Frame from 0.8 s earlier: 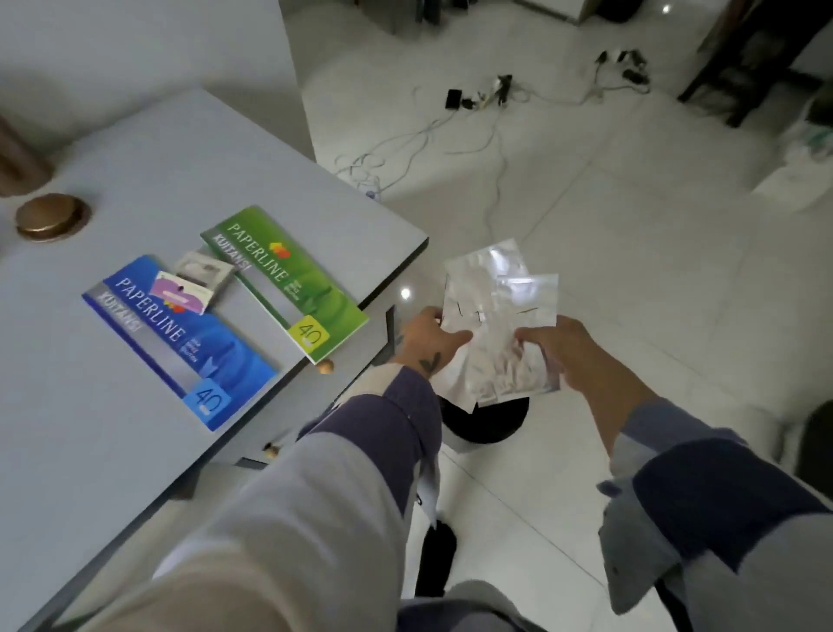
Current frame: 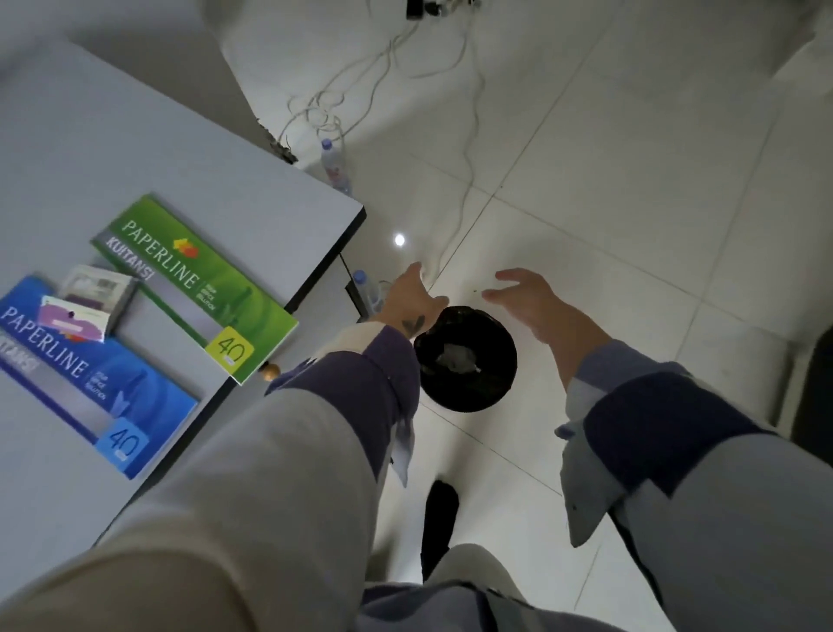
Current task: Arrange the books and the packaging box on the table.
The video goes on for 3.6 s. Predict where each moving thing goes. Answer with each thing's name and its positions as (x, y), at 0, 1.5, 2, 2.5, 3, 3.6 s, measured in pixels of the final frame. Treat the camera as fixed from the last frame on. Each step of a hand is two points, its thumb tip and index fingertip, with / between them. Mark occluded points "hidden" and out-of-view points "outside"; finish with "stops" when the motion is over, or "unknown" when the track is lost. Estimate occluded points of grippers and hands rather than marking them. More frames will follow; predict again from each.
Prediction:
blue Paperline receipt book: (88, 375) (129, 373) (115, 365) (61, 334) outside (45, 202)
green Paperline receipt book: (193, 287) (193, 287) (206, 296) (161, 264) (26, 172) (45, 167)
small purple and white packaging box: (87, 304) (95, 287) (151, 260) (106, 201) outside outside
left hand: (444, 297)/(416, 261) (90, 345)/(10, 376) (68, 335)/(1, 359) (4, 308)/outside outside outside
right hand: (482, 292)/(494, 276) (75, 279)/(117, 272) (129, 269)/(199, 229) (89, 205)/(119, 168) outside outside

